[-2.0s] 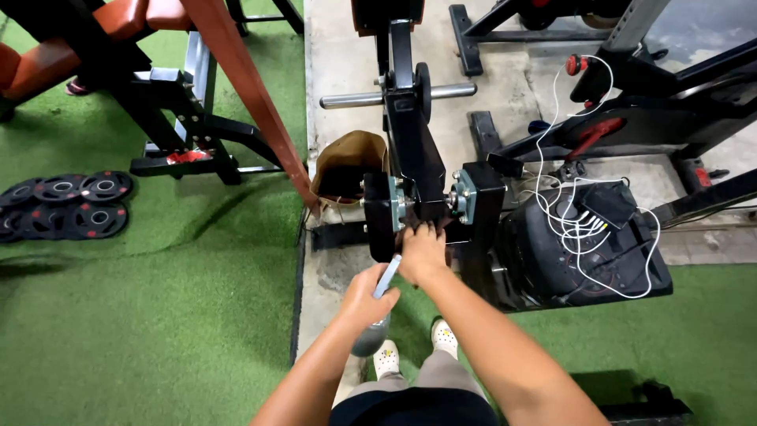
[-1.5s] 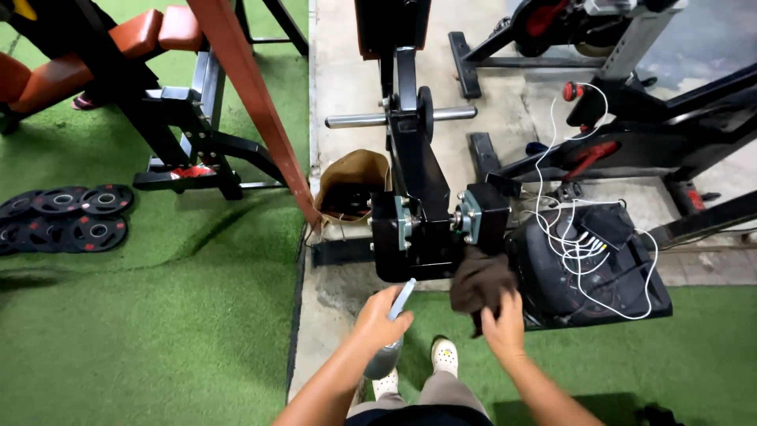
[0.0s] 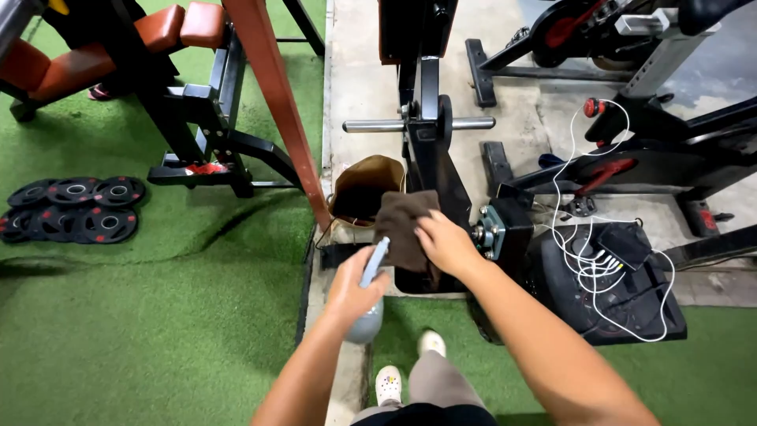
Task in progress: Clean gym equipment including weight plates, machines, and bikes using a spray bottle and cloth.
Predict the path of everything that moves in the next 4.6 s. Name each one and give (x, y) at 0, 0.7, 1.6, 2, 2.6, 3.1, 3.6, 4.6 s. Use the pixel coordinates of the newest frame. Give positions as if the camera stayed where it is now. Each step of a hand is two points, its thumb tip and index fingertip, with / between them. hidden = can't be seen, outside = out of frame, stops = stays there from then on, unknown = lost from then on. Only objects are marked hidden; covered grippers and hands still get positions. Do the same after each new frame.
gray spray bottle: (368, 302) (409, 178) (414, 143) (415, 109) (418, 109) (415, 76) (414, 73) (423, 58)
dark brown cloth: (406, 225) (439, 187) (423, 150) (449, 92) (435, 105) (440, 12) (432, 36) (459, 5)
left hand: (385, 273)/(384, 249) (416, 176)/(418, 162) (420, 142)/(420, 127) (423, 102)/(423, 87) (426, 105)/(428, 92) (423, 61)/(421, 43) (420, 59)/(418, 40) (432, 42)/(431, 25)
right hand: (417, 230)/(419, 222) (428, 212)/(429, 188) (434, 167)/(426, 156) (451, 101)/(457, 92) (420, 136)/(417, 123) (422, 35)/(426, 10) (435, 30)/(431, 28) (463, 36)/(454, 29)

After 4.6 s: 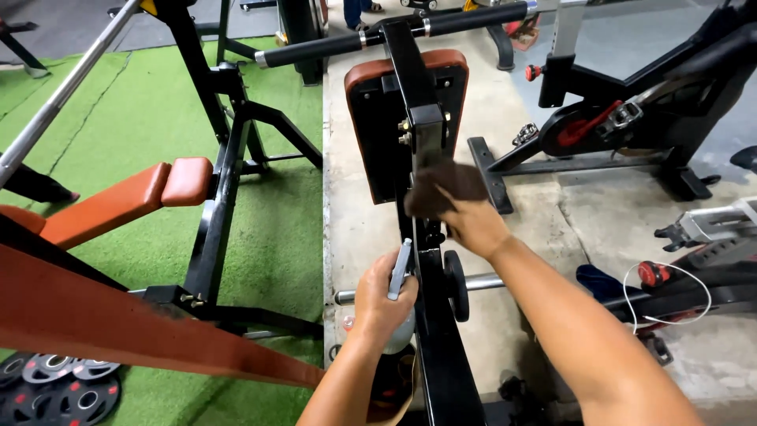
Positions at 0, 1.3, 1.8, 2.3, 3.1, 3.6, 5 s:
gray spray bottle: (399, 301) (387, 313) (387, 326) (380, 323) (373, 388) outside outside
dark brown cloth: (444, 189) (440, 243) (449, 317) (390, 149) (427, 334) outside hidden
left hand: (409, 277)/(405, 249) (399, 283)/(397, 263) (400, 298)/(399, 279) (392, 293)/(392, 276) (386, 359)/(387, 336) outside unknown
right hand: (454, 226)/(441, 218) (444, 258)/(441, 231) (461, 328)/(451, 300) (400, 202)/(385, 180) (413, 365)/(419, 362) outside unknown

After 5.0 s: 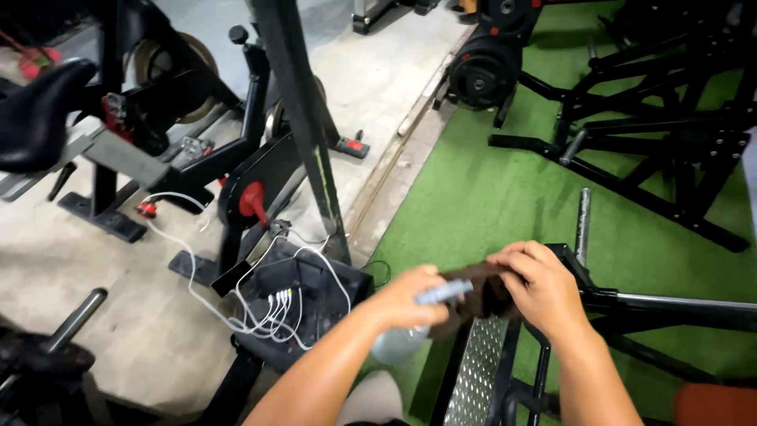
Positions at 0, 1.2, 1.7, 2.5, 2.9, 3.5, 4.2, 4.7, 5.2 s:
gray spray bottle: (412, 322) (335, 67) (340, 31) outside outside outside outside outside outside
dark brown cloth: (483, 293) (361, 48) (353, 17) outside outside outside outside outside outside
left hand: (441, 320)/(456, 304) (346, 55)/(352, 42) (347, 21)/(348, 6) outside outside outside outside outside outside
right hand: (503, 276)/(493, 260) (372, 46)/(363, 55) (357, 16)/(350, 25) outside outside outside outside outside outside

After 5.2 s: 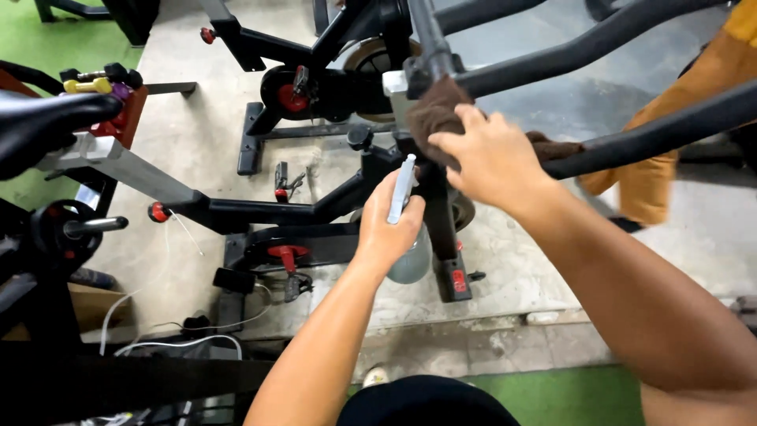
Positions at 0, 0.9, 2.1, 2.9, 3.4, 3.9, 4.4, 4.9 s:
gray spray bottle: (407, 231) (560, 234) (412, 167) (412, 142) (364, 166) (378, 197) (379, 241) (396, 230)
dark brown cloth: (461, 127) outside (440, 54) (454, 43) (448, 99) (461, 165) (421, 191) (437, 182)
left hand: (415, 198)/(413, 170) (572, 191)/(562, 163) (426, 127)/(424, 115) (433, 97)/(428, 99) (375, 125)/(371, 120) (394, 164)/(392, 155) (391, 220)/(391, 205) (404, 217)/(406, 198)
right hand: (452, 174)/(434, 138) outside (460, 63)/(449, 60) (442, 71)/(430, 55) (401, 108)/(389, 79) (455, 175)/(470, 153) (392, 208)/(386, 199) (415, 195)/(414, 173)

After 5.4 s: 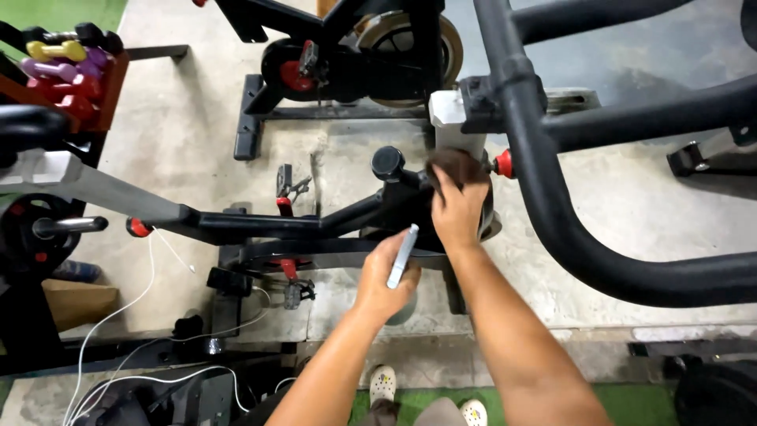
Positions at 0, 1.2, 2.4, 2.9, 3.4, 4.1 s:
gray spray bottle: (401, 282) (500, 320) outside outside outside outside
dark brown cloth: (457, 172) (604, 250) outside outside outside outside
left hand: (411, 268)/(410, 231) (524, 310)/(547, 268) outside outside/(736, 424) outside outside
right hand: (441, 187)/(440, 164) (574, 245)/(581, 197) outside outside (706, 401)/(688, 414) outside

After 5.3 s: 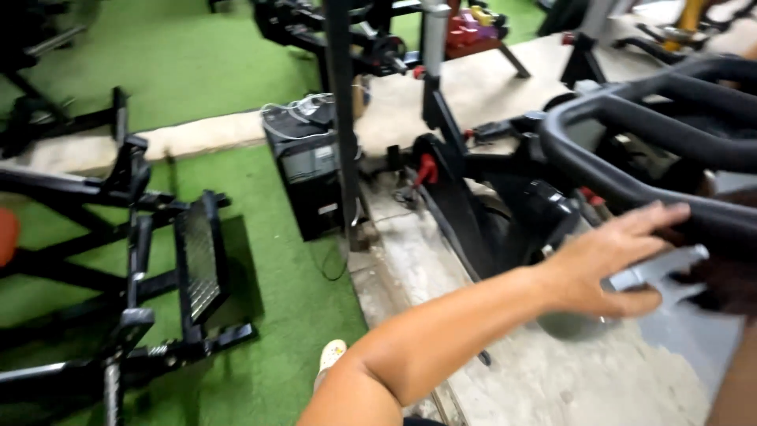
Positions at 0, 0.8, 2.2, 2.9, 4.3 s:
gray spray bottle: (603, 298) (265, 217) (199, 48) (195, 18) outside
dark brown cloth: hidden (307, 196) (236, 32) outside (305, 13)
left hand: (646, 296)/(667, 257) (282, 212)/(291, 187) (210, 43)/(214, 30) (204, 16)/(213, 7) outside

